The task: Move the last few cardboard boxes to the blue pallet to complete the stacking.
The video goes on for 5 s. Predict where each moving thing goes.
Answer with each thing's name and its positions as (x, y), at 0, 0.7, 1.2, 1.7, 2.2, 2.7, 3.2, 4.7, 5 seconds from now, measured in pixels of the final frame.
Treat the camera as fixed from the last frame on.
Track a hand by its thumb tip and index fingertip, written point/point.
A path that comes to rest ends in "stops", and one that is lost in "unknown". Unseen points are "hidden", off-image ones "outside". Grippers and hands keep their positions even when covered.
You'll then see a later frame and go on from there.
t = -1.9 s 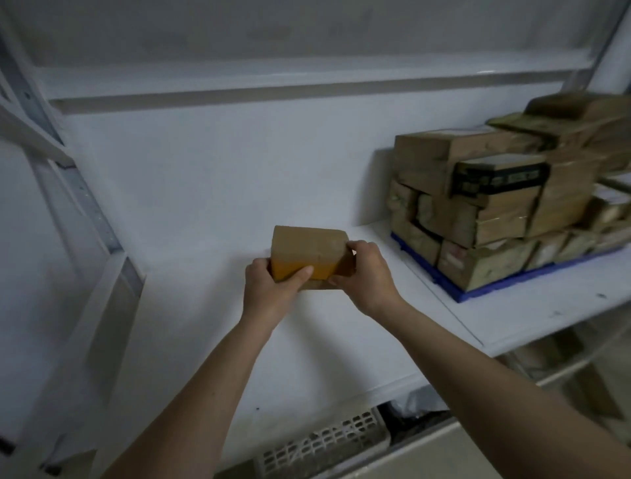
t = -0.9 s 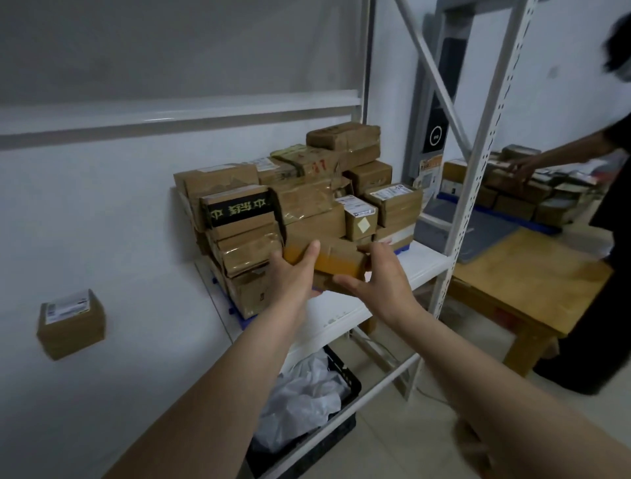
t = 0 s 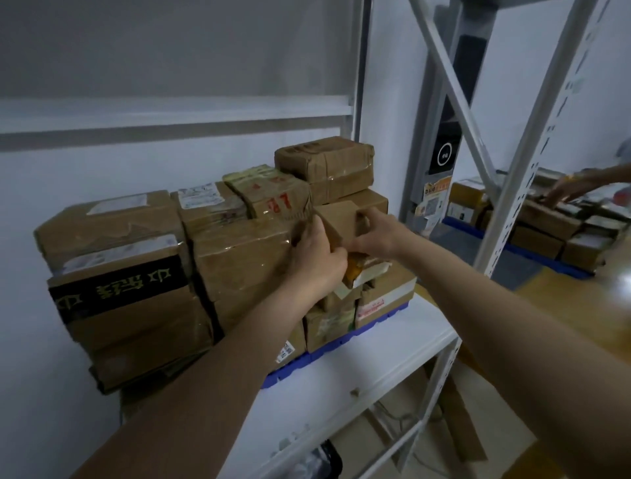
cardboard box with orange tape: (342, 233) (318, 232) (320, 228) (336, 240) stops
left hand: (342, 241)/(314, 208) (346, 260)/(315, 225) (355, 243)/(321, 204) (137, 345)/(66, 319) outside outside outside outside outside
right hand: (331, 244)/(355, 213) (316, 232)/(338, 223) (319, 222)/(319, 200) (125, 309)/(117, 261) outside outside outside outside outside

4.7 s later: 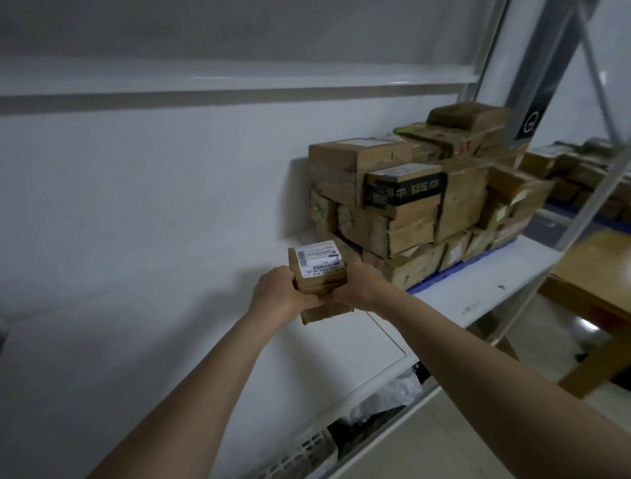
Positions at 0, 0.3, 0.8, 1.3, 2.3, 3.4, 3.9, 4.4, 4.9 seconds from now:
small cardboard box with white shipping label: (321, 278) (419, 296) (564, 280) (624, 189) (535, 161) (530, 165) (518, 176) (520, 178) (529, 172)
left hand: (325, 299)/(311, 289) (431, 322)/(419, 309) (588, 322)/(557, 294) outside/(606, 200) (557, 170)/(536, 155) (558, 182)/(530, 145) (541, 186)/(520, 147) (548, 180)/(512, 151) (559, 161)/(511, 143)
right hand: (335, 292)/(344, 262) (429, 316)/(440, 287) (581, 308)/(586, 275) (624, 199)/outside (544, 153)/(536, 154) (541, 163)/(534, 179) (535, 160)/(507, 180) (515, 170)/(503, 185) (512, 168)/(489, 184)

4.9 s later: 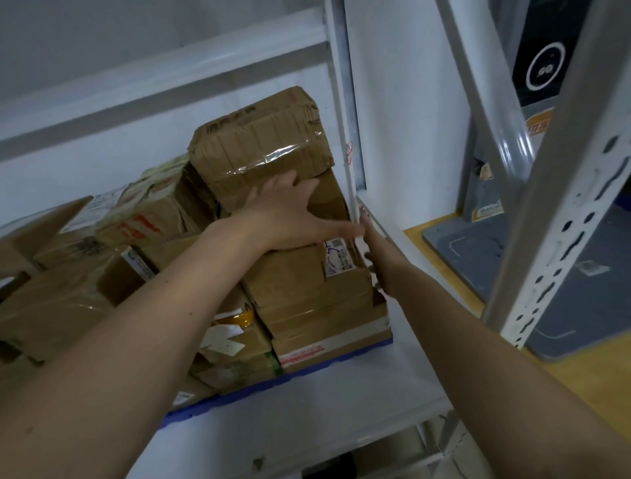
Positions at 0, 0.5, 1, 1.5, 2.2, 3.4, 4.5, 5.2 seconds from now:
small cardboard box with white shipping label: (283, 262) (274, 248) stops
left hand: (360, 233)/(316, 175) (325, 192)/(291, 121) (314, 179)/(273, 108) (312, 180)/(272, 111) (316, 193)/(279, 137) (247, 339)/(222, 226) (84, 395)/outside outside
right hand: (360, 214)/(355, 233) (338, 197)/(316, 226) (344, 201)/(342, 221) (340, 211)/(328, 234) (342, 222)/(341, 249) (294, 322)/(271, 290) (207, 403)/(158, 412) (171, 382)/(110, 384)

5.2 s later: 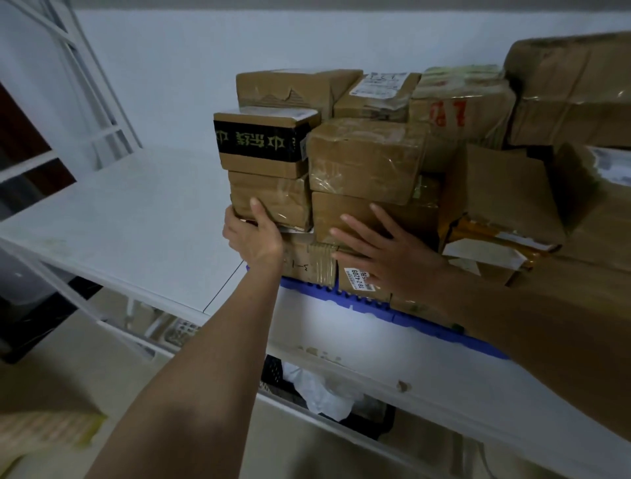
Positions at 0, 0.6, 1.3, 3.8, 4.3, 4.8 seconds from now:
left hand: (251, 200)/(232, 207) (210, 181)/(252, 189) (207, 135)/(245, 145) unknown
right hand: (367, 273)/(332, 243) (291, 249)/(254, 215) (242, 188)/(227, 154) unknown

